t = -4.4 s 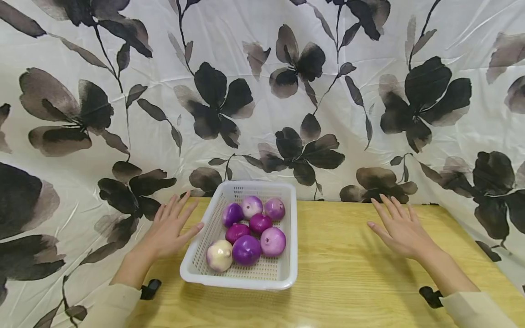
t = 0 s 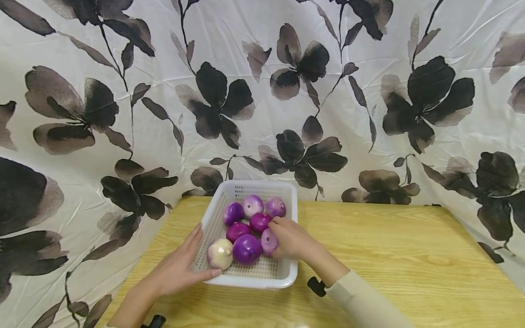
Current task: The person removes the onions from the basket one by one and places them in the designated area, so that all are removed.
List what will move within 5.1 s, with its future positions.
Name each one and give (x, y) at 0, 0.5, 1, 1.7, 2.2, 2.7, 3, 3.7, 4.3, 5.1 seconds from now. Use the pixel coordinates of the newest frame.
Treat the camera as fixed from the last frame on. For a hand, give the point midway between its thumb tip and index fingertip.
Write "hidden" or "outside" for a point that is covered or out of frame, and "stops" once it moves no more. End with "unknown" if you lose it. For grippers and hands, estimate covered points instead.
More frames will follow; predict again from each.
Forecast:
light purple onion: (273, 241) (272, 243) (269, 241) (269, 228) (278, 222) (291, 219) (298, 219) (312, 217) (319, 210) (320, 211)
right hand: (264, 241) (264, 243) (261, 243) (260, 228) (268, 222) (282, 219) (287, 218) (302, 215) (309, 208) (309, 208)

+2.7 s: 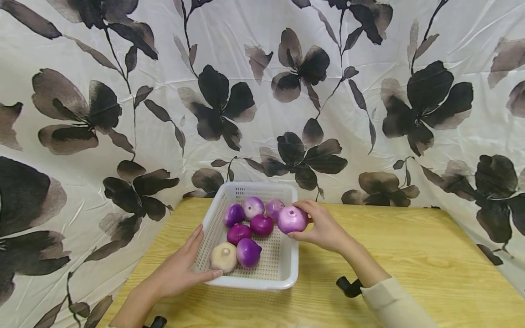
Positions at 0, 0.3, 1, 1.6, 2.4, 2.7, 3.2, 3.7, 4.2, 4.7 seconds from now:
light purple onion: (292, 220) (299, 220) (313, 219) (319, 212) stops
right hand: (282, 220) (288, 219) (302, 216) (309, 210) (310, 210) (307, 210) (309, 210) (312, 209) (317, 211) (322, 214)

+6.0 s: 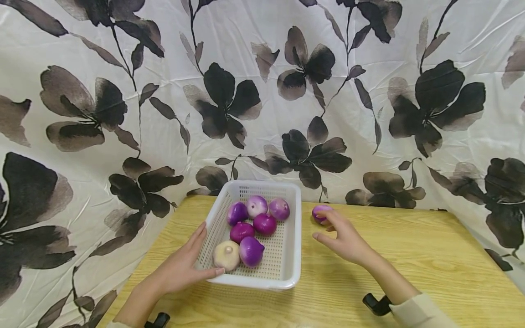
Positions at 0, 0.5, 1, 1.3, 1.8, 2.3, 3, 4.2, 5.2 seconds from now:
purple onion with white base: (251, 251) (251, 251) (251, 251) (251, 251) (251, 251) (251, 253) (250, 255) (268, 236) (298, 231)
right hand: (304, 222) (287, 228) (275, 230) (265, 233) (248, 246) (241, 248) (239, 252) (254, 234) (290, 226)

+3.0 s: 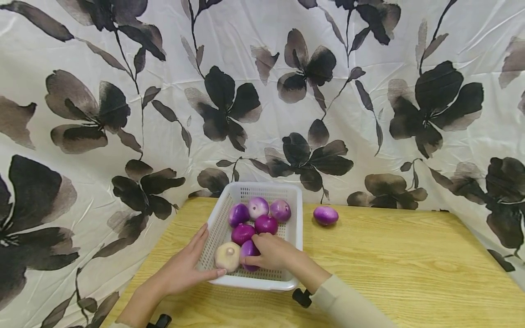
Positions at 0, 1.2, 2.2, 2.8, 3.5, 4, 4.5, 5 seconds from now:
purple onion with white base: (251, 255) (269, 237) (299, 231) (311, 229) (333, 224) (348, 220) (353, 217) (356, 216)
right hand: (240, 252) (255, 234) (291, 227) (303, 228) (326, 224) (340, 219) (347, 217) (349, 214)

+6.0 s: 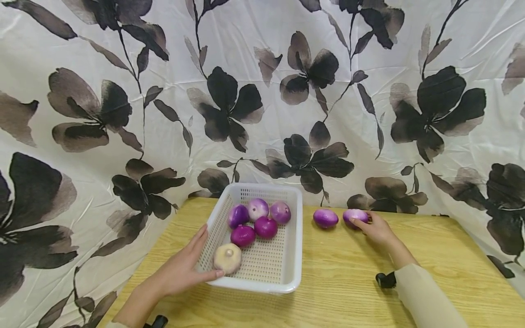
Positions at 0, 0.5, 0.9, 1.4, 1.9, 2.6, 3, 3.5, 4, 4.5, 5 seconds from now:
right hand: (348, 214) (351, 215) (355, 219) (358, 218) (340, 220) (306, 234) (287, 234) (260, 243) (242, 249) (229, 252) (223, 255)

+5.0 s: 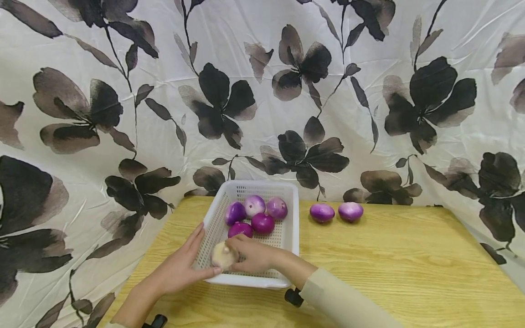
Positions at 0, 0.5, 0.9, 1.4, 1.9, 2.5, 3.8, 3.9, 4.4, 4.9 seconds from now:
cream and purple onion: (225, 256) (224, 261) (223, 261) (227, 254) (244, 232) (261, 227) (331, 216) (336, 217) (354, 219) (369, 222)
right hand: (220, 253) (216, 258) (215, 260) (219, 253) (236, 232) (253, 226) (322, 216) (328, 216) (345, 215) (359, 219)

